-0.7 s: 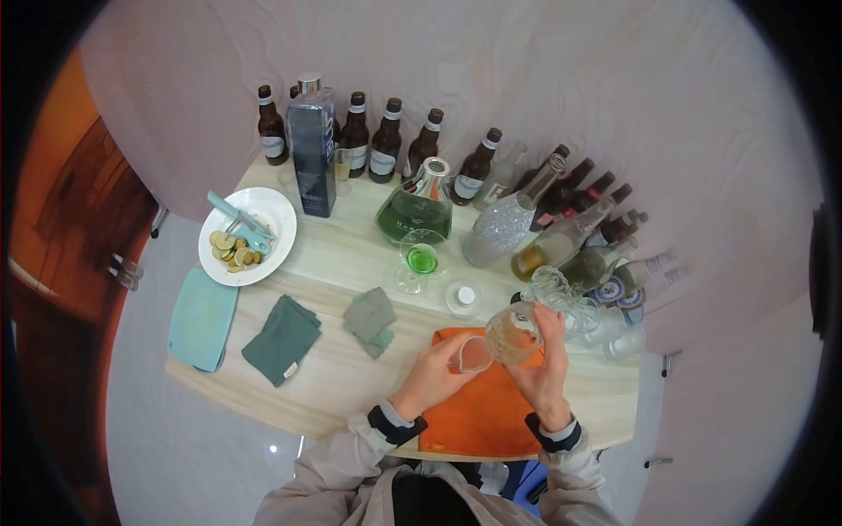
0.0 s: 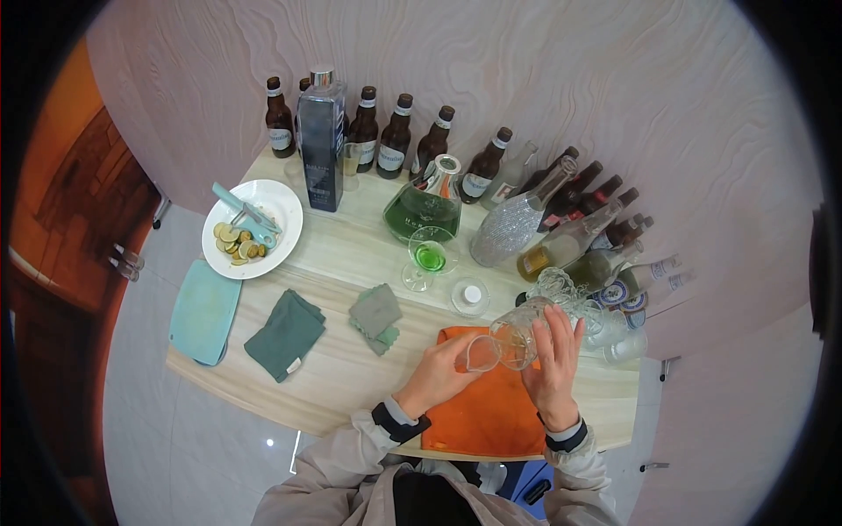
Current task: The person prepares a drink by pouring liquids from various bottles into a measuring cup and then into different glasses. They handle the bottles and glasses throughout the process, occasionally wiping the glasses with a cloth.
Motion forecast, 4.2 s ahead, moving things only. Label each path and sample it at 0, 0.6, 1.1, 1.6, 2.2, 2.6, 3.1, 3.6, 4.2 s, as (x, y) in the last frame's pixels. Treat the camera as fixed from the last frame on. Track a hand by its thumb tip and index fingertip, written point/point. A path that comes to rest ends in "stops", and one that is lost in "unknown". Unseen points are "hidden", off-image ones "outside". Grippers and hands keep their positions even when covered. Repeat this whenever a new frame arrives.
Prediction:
clear textured glass tumbler: (521, 333) (519, 332) (508, 337) (528, 338) (491, 298) (487, 284) stops
left hand: (484, 370)/(481, 331) (487, 369)/(482, 330) (486, 371)/(483, 332) (485, 370)/(482, 332) (484, 368)/(482, 335) (483, 368)/(483, 333) (484, 369)/(481, 333) (382, 337)/(379, 312) (371, 348)/(371, 328)
right hand: (530, 350)/(533, 322) (525, 357)/(510, 339) (516, 363)/(492, 353) (525, 355)/(531, 332) (474, 317)/(507, 280) (470, 301)/(500, 269) (491, 336)/(523, 301) (424, 432)/(425, 399) (382, 371)/(397, 336)

